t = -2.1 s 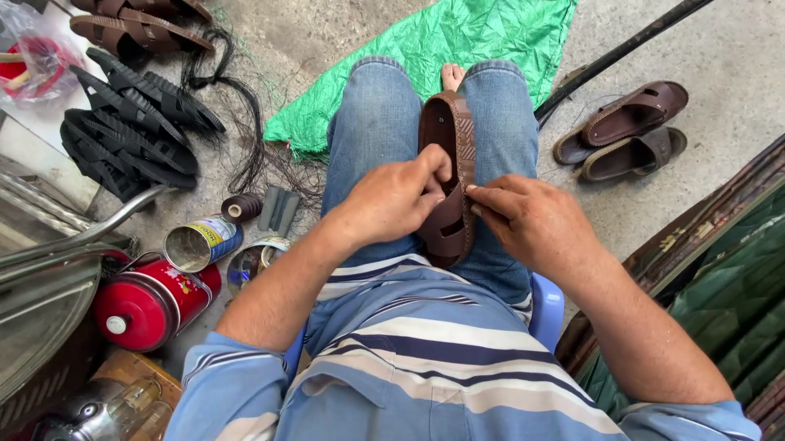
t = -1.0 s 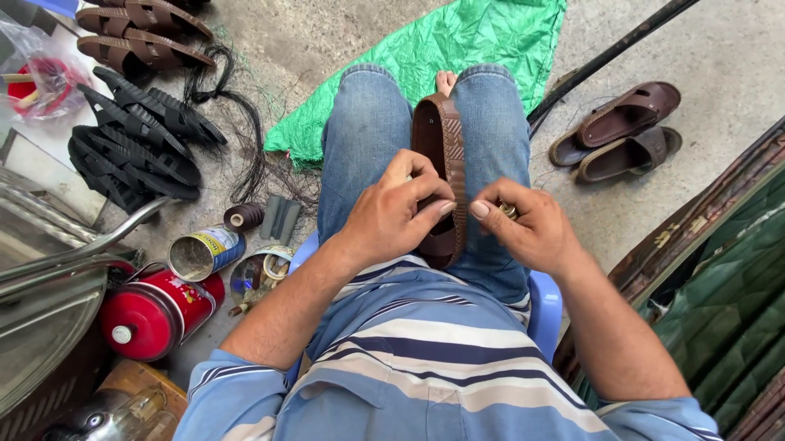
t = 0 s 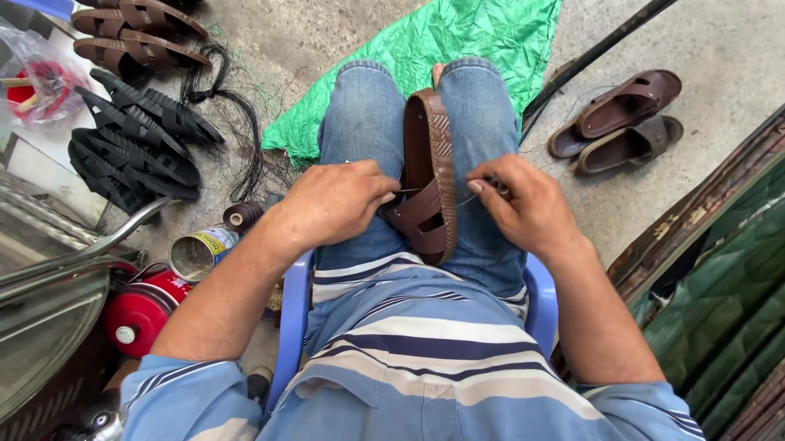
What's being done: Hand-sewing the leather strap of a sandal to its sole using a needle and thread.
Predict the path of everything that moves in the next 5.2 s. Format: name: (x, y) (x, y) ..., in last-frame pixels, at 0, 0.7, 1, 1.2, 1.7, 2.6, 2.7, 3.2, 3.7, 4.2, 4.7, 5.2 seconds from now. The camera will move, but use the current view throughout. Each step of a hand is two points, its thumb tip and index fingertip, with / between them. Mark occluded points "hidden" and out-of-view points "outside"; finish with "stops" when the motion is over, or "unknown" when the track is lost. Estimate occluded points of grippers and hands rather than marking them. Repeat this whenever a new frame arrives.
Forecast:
brass-handled sewing awl: (494, 186) (497, 184) (529, 143) (475, 205) (452, 191) (445, 191) (443, 189) (501, 185) (490, 190) (521, 173) (477, 192) (492, 186)
dark sewing thread: (410, 191) (455, 181) (400, 187) (402, 191) (408, 189) (420, 186) (421, 185) (470, 185) (444, 186) (461, 183) (406, 194) (449, 178)
left hand: (390, 197)/(391, 196) (398, 186)/(424, 175) (323, 146)/(338, 150) (320, 135)/(305, 113) (426, 207)/(419, 193) (419, 190)/(428, 178) (411, 184)/(420, 163) (416, 189)/(445, 178) (436, 193)/(438, 182) (428, 210)/(431, 204) (392, 202)/(393, 200) (408, 198)/(424, 167)
right hand: (467, 184)/(466, 174) (467, 181)/(460, 171) (524, 163)/(512, 123) (486, 213)/(454, 198) (476, 203)/(450, 188) (450, 207)/(443, 190) (452, 208)/(445, 190) (526, 213)/(498, 177) (454, 189)/(451, 187) (490, 183)/(484, 183) (470, 197)/(463, 184) (458, 182)/(455, 175)

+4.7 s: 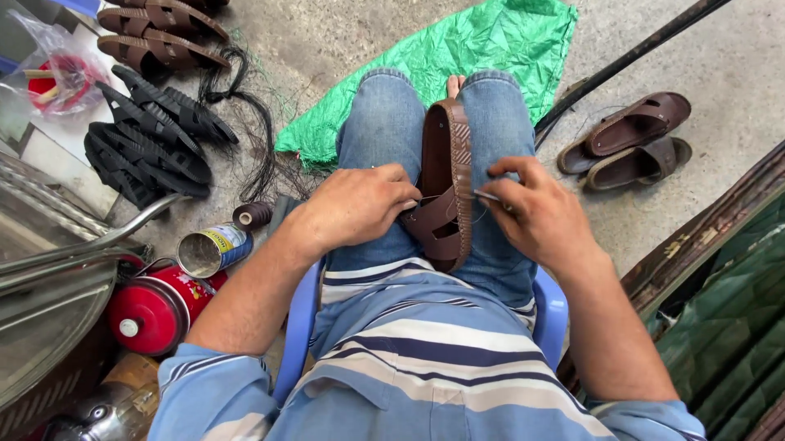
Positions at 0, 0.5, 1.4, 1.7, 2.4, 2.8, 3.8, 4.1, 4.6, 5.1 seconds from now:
brass-handled sewing awl: (495, 200) (512, 195) (497, 214) (475, 192) (470, 194) (462, 191) (471, 195) (528, 188) (524, 248) (521, 186)
dark sewing thread: (426, 198) (469, 185) hidden hidden hidden hidden hidden (491, 185) (491, 209) (479, 188)
left hand: (412, 206)/(412, 204) (428, 202)/(446, 173) (436, 207)/(446, 175) (443, 209)/(441, 196) (462, 215)/(468, 201) (454, 215)/(461, 203) (432, 194)/(472, 176) (427, 193)/(473, 178) (469, 189)/(476, 184) (471, 193)/(477, 181)
right hand: (489, 205)/(483, 191) (477, 189)/(475, 182) (510, 224)/(478, 201) (498, 206)/(467, 187) (499, 207)/(475, 190) (478, 203)/(474, 191) (482, 212)/(468, 191) (540, 215)/(516, 177) (515, 269)/(504, 220) (483, 187)/(488, 174)

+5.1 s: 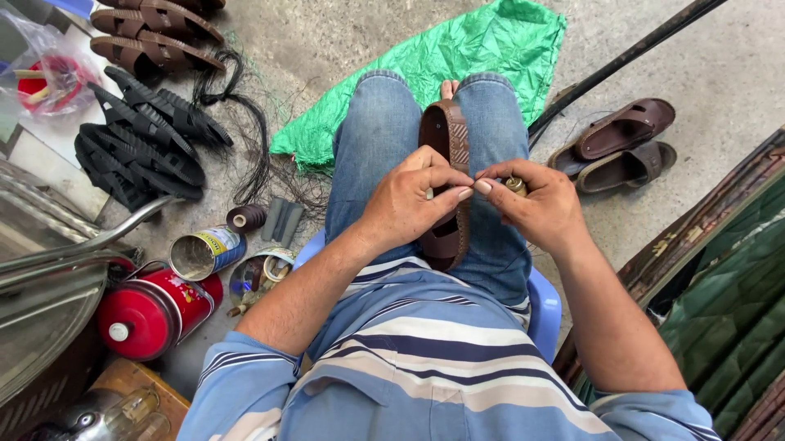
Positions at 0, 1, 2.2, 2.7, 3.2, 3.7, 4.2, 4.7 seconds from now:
brass-handled sewing awl: (514, 184) (757, 169) (509, 175) (466, 188) (457, 186) (454, 187) (456, 187) (508, 176)
dark sewing thread: (473, 186) (501, 181) (424, 189) (488, 145) (491, 128) (425, 197) (444, 188) (487, 179)
left hand: (466, 191)/(472, 180) (434, 216)/(439, 213) (399, 196)/(414, 185) (439, 211)/(444, 179) (444, 204)/(442, 195) (400, 205)/(403, 202) (433, 199)/(444, 172) (468, 209)/(474, 170)
right hand: (478, 185)/(482, 173) (698, 152)/(691, 151) (488, 196)/(488, 158) (492, 204)/(467, 188) (490, 201)/(465, 188) (473, 204)/(460, 191) (470, 206)/(462, 188) (529, 203)/(502, 167)

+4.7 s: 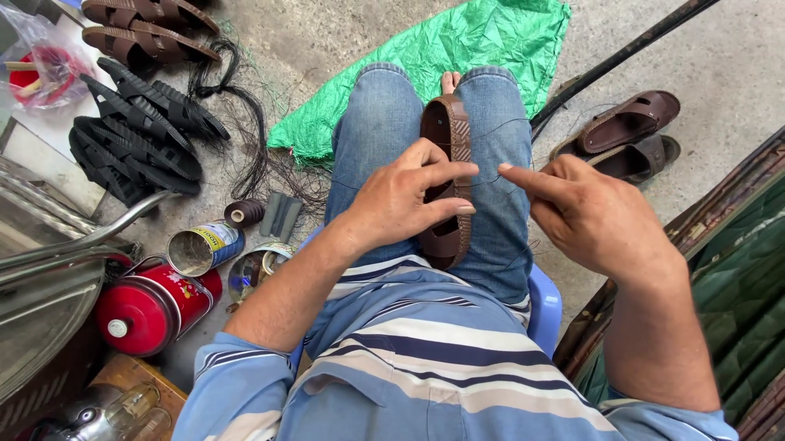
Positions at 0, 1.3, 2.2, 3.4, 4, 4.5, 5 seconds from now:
brass-handled sewing awl: (510, 175) (501, 183) (515, 194) (470, 185) (458, 183) (460, 181) (514, 171)
dark sewing thread: (488, 179) (471, 175) (426, 183) hidden (443, 192) (445, 179) (492, 174)
left hand: (468, 210)/(475, 169) (417, 190)/(430, 200) (324, 131)/(304, 111) (459, 201)/(462, 191) (426, 203)/(433, 197) (434, 181)/(441, 154) (436, 184)/(473, 170)
right hand: (531, 204)/(504, 166) (477, 180)/(476, 170) (534, 207)/(503, 182) (494, 200)/(474, 186) (481, 202)/(467, 188) (477, 200)/(470, 183) (549, 187)/(512, 159)

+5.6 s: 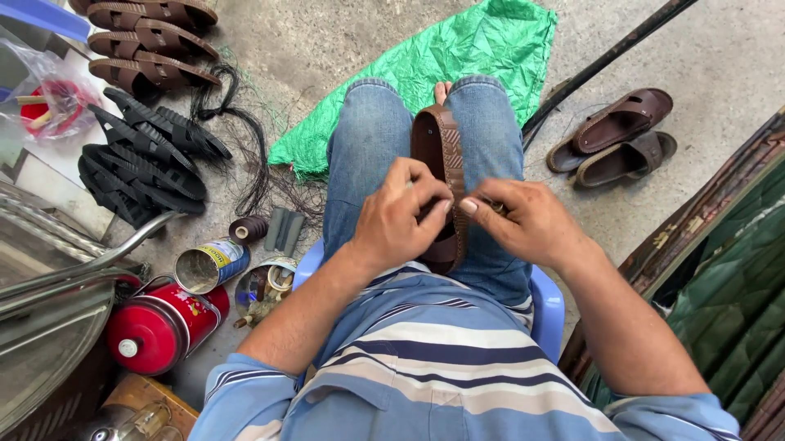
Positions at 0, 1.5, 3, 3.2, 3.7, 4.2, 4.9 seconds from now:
brass-handled sewing awl: (494, 206) (501, 186) (461, 185) (458, 187) (451, 184) (462, 185) (453, 182)
dark sewing thread: (456, 203) (458, 185) hidden hidden hidden (455, 183) (443, 181)
left hand: (447, 206)/(449, 194) (426, 208)/(434, 181) (441, 200)/(443, 192) (449, 199)/(452, 191) (440, 199)/(445, 188) (443, 188)/(453, 176) (438, 195)/(434, 170)
right hand: (461, 205)/(464, 207) (469, 180)/(463, 174) (489, 200)/(461, 185) (484, 199)/(469, 189) (475, 191)/(462, 183) (477, 199)/(461, 185) (480, 200)/(458, 185)

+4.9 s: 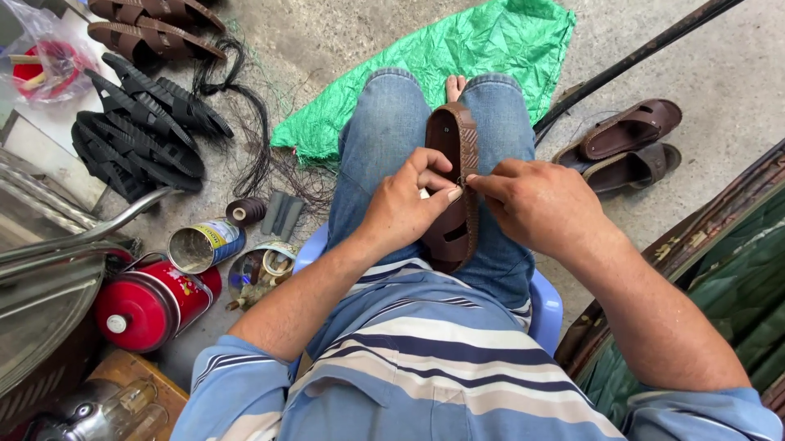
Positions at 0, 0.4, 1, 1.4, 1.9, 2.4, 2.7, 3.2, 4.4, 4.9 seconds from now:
brass-handled sewing awl: (466, 181) (461, 181) (515, 181) (526, 181) (496, 188) (514, 185) (518, 194) (516, 188) (474, 182) (468, 182)
dark sewing thread: (456, 180) (447, 182) (484, 176) (483, 179) (451, 187) (441, 188) (473, 191) (476, 183) hidden hidden
left hand: (451, 193)/(448, 168) (435, 187)/(436, 152) (435, 182)/(470, 161) (442, 198)/(467, 159) (443, 186)/(453, 153) (422, 198)/(432, 186) (412, 181)/(429, 184) (443, 187)/(451, 167) (454, 192)/(453, 184) (457, 192)/(463, 185)
right hand: (493, 201)/(472, 184) (477, 196)/(474, 186) (498, 202)/(495, 172) (498, 177)/(497, 176) (462, 191)/(458, 180) (493, 183)/(485, 149) (486, 193)/(483, 187) (484, 184)/(483, 178) (502, 196)/(474, 180) (496, 197)/(477, 181)

